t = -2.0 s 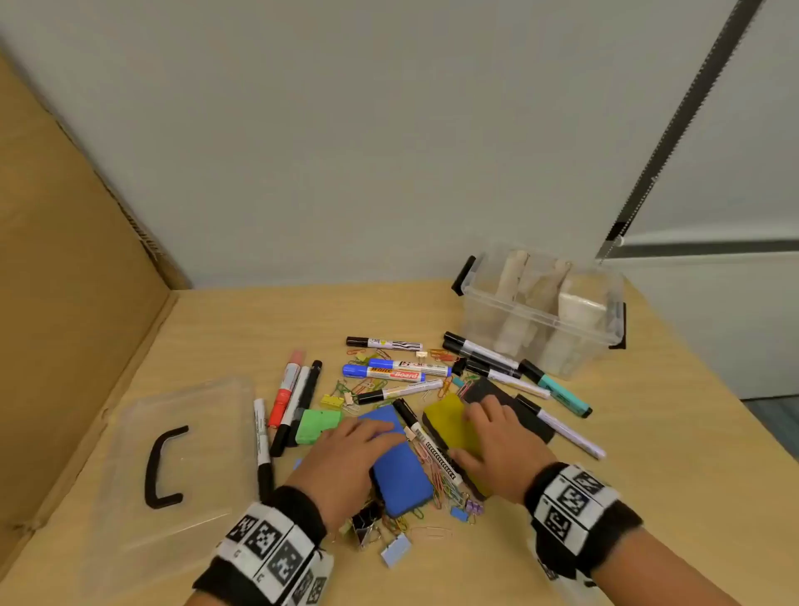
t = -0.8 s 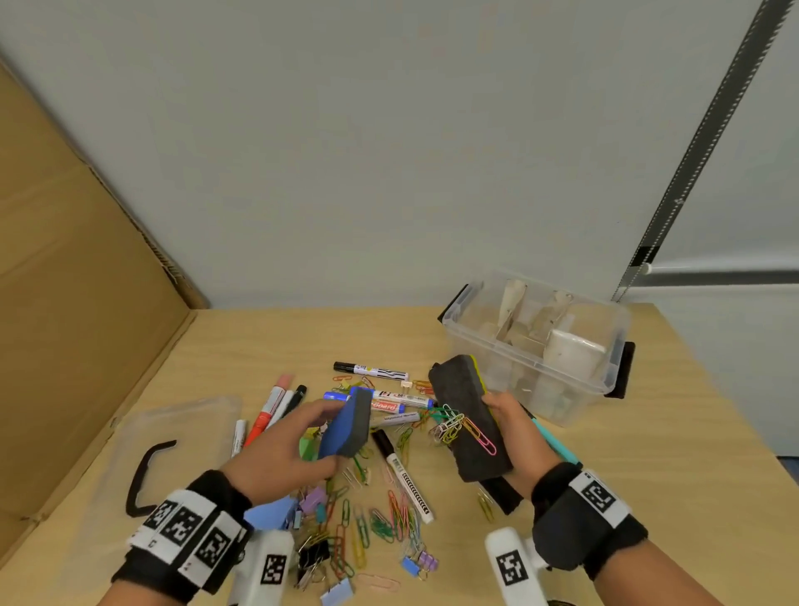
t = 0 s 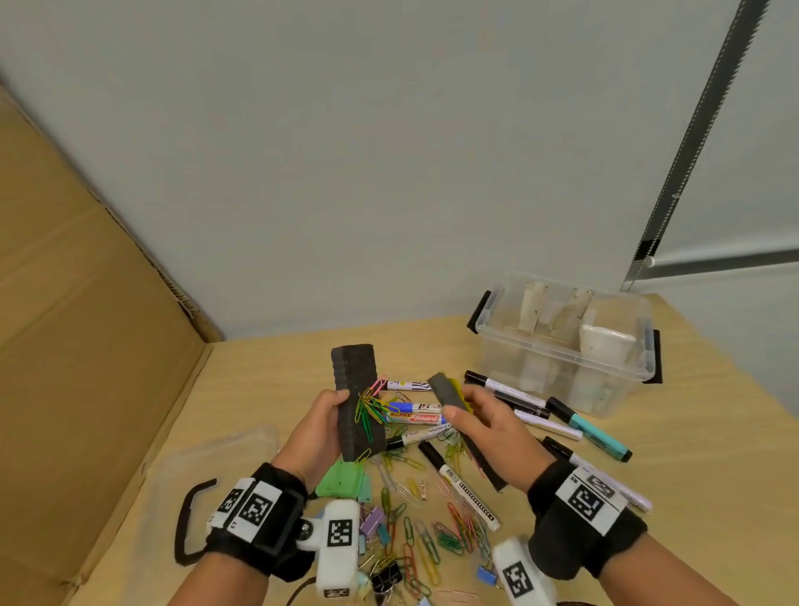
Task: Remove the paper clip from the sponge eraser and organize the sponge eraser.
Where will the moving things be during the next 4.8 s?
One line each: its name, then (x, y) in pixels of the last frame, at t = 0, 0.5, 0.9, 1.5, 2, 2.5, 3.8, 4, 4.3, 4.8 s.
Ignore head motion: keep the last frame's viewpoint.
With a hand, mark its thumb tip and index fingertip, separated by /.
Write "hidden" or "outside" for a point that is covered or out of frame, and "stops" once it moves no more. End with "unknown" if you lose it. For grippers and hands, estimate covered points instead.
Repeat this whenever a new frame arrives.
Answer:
yellow sponge eraser: (462, 425) (440, 460) (420, 479) (433, 500) (429, 506) (418, 484) (427, 479) (419, 461) (418, 474) (405, 447)
left hand: (345, 393)/(369, 391) (349, 398)/(383, 390) (350, 391)/(380, 377) (343, 398)/(361, 395) (342, 400)/(368, 389) (334, 396)/(371, 384) (344, 394)/(379, 388) (350, 395)/(386, 389) (341, 389)/(380, 382) (354, 393)/(392, 390)
right hand: (443, 408)/(439, 393) (434, 493)/(416, 418) (426, 512)/(396, 439) (440, 525)/(408, 459) (438, 532)/(405, 467) (422, 519)/(398, 448) (432, 509)/(413, 450) (418, 498)/(404, 431) (422, 509)/(399, 442) (405, 479)/(387, 414)

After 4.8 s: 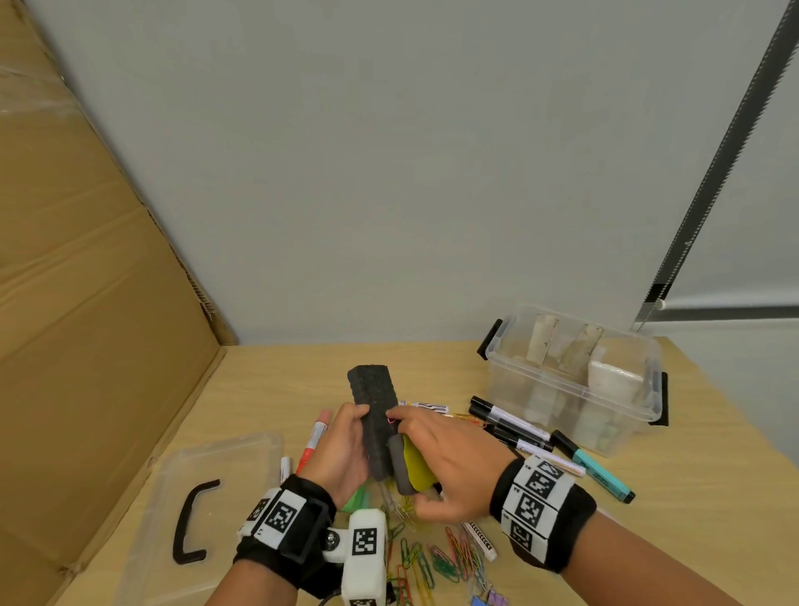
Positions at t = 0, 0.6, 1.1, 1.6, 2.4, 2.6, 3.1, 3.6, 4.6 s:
blue sponge eraser: (376, 419) (361, 417) (392, 431) (384, 435) (343, 426) (354, 428) (338, 420) (355, 430) (358, 430)
yellow sponge eraser: (411, 464) (470, 431) (436, 427) (412, 436) (374, 424) (383, 426) (371, 418) (386, 429) (388, 429)
bunch of multicolored paper clips: hidden hidden (440, 444) (434, 452) (390, 433) (397, 429) (381, 411) (393, 422) (397, 421)
left hand: (364, 406)/(401, 407) (355, 400)/(364, 406) (391, 422)/(408, 415) (404, 433)/(410, 418) (361, 408)/(364, 401) (373, 413)/(386, 408) (355, 402)/(366, 395) (373, 413)/(383, 408) (381, 416)/(390, 406)
right hand: (409, 495)/(396, 430) (453, 412)/(441, 395) (450, 387)/(429, 383) (423, 396)/(406, 383) (450, 476)/(433, 464) (405, 450)/(408, 442) (450, 488)/(426, 477) (406, 441)/(404, 440) (401, 430)/(398, 417)

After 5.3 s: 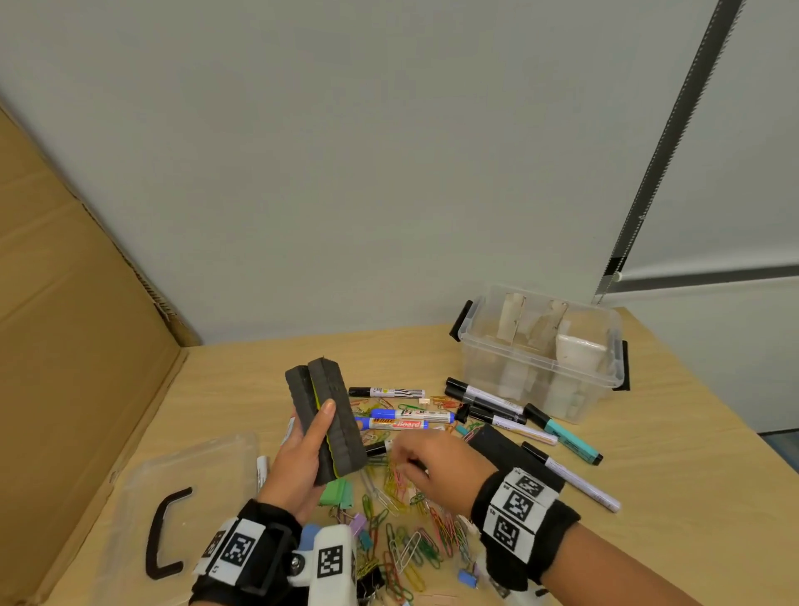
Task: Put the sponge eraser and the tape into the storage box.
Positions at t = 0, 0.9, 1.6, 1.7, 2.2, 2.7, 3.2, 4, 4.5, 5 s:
blue sponge eraser: (308, 422) (350, 438) (354, 432) (359, 432) (365, 422) (425, 398) (384, 415) (379, 417) (386, 415) (513, 280)
yellow sponge eraser: (338, 416) (379, 430) (381, 422) (386, 422) (393, 412) (455, 388) (513, 259) (489, 332) (497, 337) (497, 337)
orange and purple eraser with black felt: (514, 459) (541, 364) (516, 302) (502, 318) (519, 328) (519, 328) (519, 328) hidden hidden hidden
left hand: (331, 408)/(336, 390) (384, 427)/(366, 408) (385, 421)/(365, 404) (389, 418)/(371, 401) (392, 407)/(373, 390) (460, 414)/(426, 372) (408, 404)/(388, 390) (409, 411)/(380, 395) (406, 411)/(386, 386) (497, 310)/(473, 287)
right hand: (399, 456)/(395, 457) (526, 374)/(531, 365) (506, 299)/(507, 285) (497, 320)/(499, 309) (492, 292)/(478, 287) (438, 362)/(432, 343) (516, 249)/(520, 225) (501, 318)/(506, 309) (497, 289)/(485, 283) (529, 270)/(527, 259)

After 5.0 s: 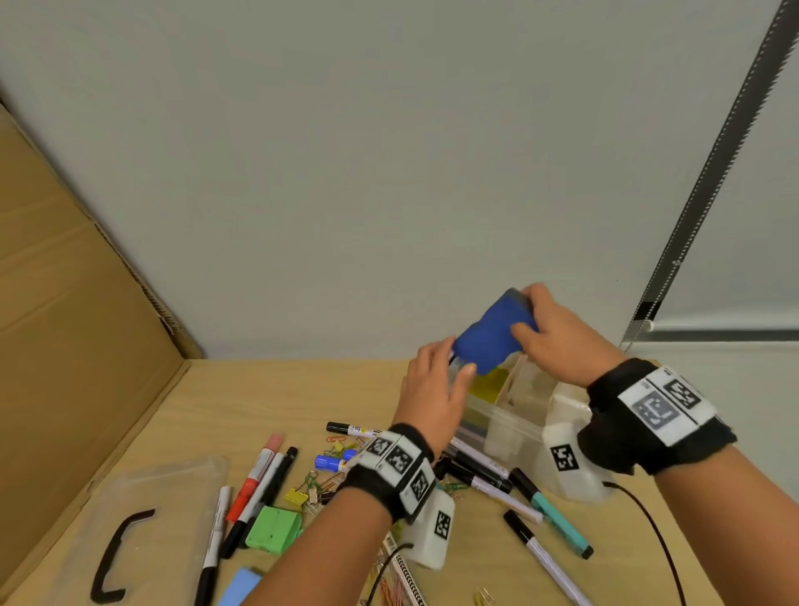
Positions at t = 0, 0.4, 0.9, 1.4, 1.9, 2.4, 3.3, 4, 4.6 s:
blue sponge eraser: (494, 332) (486, 365) (487, 372) (486, 397) (473, 414) stops
light blue tape dispenser: (241, 588) (241, 588) (241, 588) (241, 588) (239, 597) outside (447, 361) (486, 380) (479, 392)
green tape dispenser: (273, 530) (273, 530) (273, 530) (273, 530) (272, 531) (270, 532) (293, 482) (299, 486) (333, 483)
left hand: (473, 365)/(454, 333) (469, 381)/(456, 353) (470, 381)/(455, 354) (470, 379)/(456, 352) (324, 480)/(334, 466) (262, 541)/(292, 506) (298, 494)/(299, 450) (305, 503)/(300, 452) (345, 505)/(334, 442)
right hand: (513, 323)/(513, 310) (500, 344)/(499, 338) (502, 369)/(502, 338) (483, 366)/(480, 351) (445, 453)/(434, 445) outside/(263, 584) (454, 369)/(455, 352) (487, 388)/(499, 374) (471, 367)/(464, 347)

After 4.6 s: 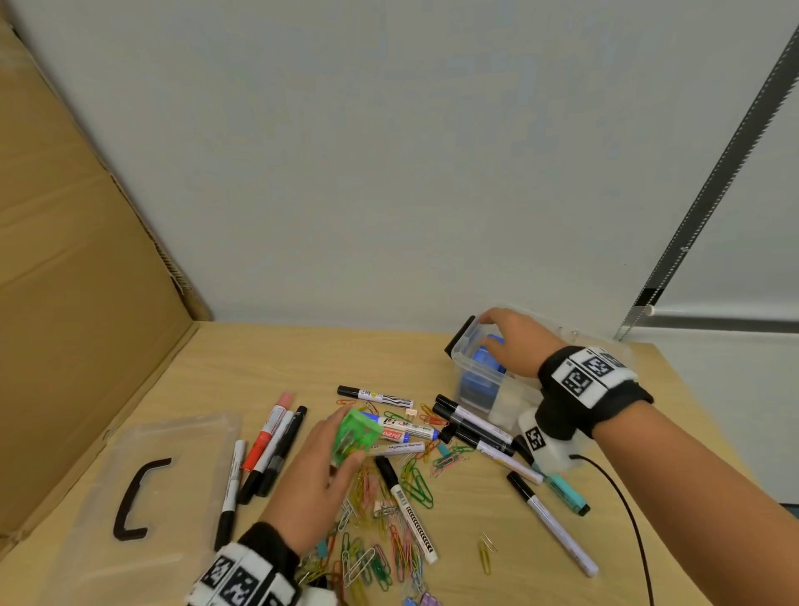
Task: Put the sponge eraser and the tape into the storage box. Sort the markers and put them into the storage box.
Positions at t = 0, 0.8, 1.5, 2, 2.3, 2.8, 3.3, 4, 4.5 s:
green tape dispenser: (356, 435) (496, 340) (495, 345) stops
teal marker with black cap: (557, 482) (557, 482) (557, 482) (557, 482) (557, 482) (557, 481) (574, 390) (546, 386) (549, 389)
lavender marker with black cap: (552, 524) (552, 524) (552, 524) (552, 524) (536, 506) (562, 477) (591, 395) (558, 387) (539, 382)
lavender marker with black cap: (499, 456) (499, 456) (499, 456) (499, 456) (499, 456) (510, 473) (508, 464) (442, 439) (527, 399)
left hand: (368, 455)/(355, 398) (496, 361)/(473, 333) (496, 363)/(472, 333) (460, 385)/(458, 351) (483, 461)/(497, 436) (486, 461)/(504, 438) (495, 449)/(505, 439) (447, 445)/(463, 435) (534, 402)/(545, 386)
right hand: (486, 336)/(479, 318) (499, 342)/(508, 316) (519, 365)/(505, 331) (525, 354)/(515, 347) (536, 503)/(531, 483) (570, 493)/(565, 478) (583, 420)/(581, 413) (549, 339)/(550, 334) (611, 398)/(629, 386)

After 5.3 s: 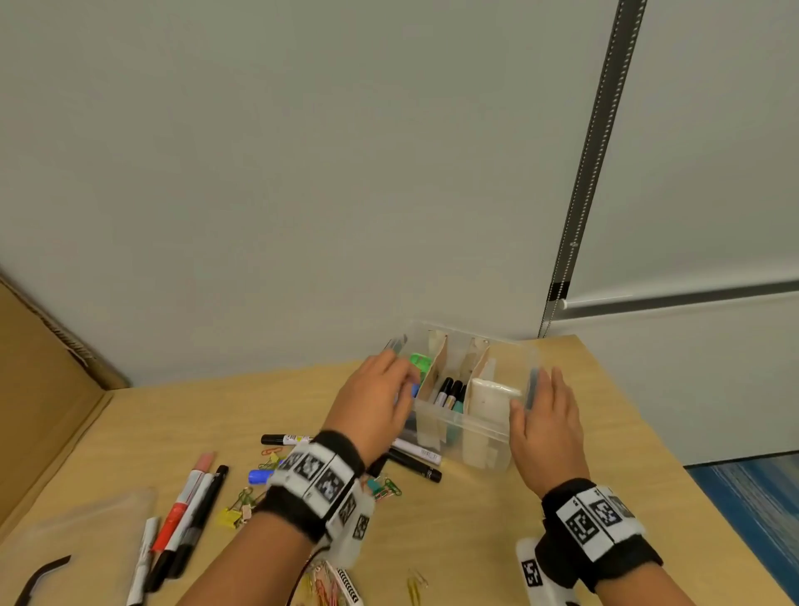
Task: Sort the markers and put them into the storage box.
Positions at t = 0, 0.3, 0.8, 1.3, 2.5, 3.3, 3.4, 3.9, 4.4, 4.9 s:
white marker with black cap: (413, 450) (413, 450) (403, 456) (443, 346) hidden hidden hidden hidden hidden hidden
black marker: (411, 464) (411, 464) (370, 471) (317, 452) (452, 381) hidden hidden hidden hidden hidden
white marker with black lettering: (345, 584) (345, 584) (345, 584) (345, 584) (345, 584) (345, 584) (345, 584) (294, 579) (332, 416) hidden
white marker with black cap and grey label: (295, 506) (295, 506) (295, 506) (295, 506) (295, 506) (295, 506) (295, 506) (319, 499) (321, 478) (296, 459)
left hand: (414, 383)/(423, 377) (397, 483)/(423, 453) (392, 496)/(406, 478) (345, 451)/(357, 434) (456, 387)/(452, 382) (309, 445)/(328, 433) (269, 482)/(288, 466) (314, 496)/(325, 483) (319, 483)/(330, 464) (306, 464)/(323, 443)
right hand: (517, 401)/(536, 372) (436, 465)/(415, 447) (434, 473)/(423, 451) (467, 353)/(465, 328) (510, 402)/(529, 364) (495, 415)/(502, 370) (452, 436)/(449, 406) (329, 581)/(347, 569) (429, 390)/(420, 382) (433, 379)/(429, 393)

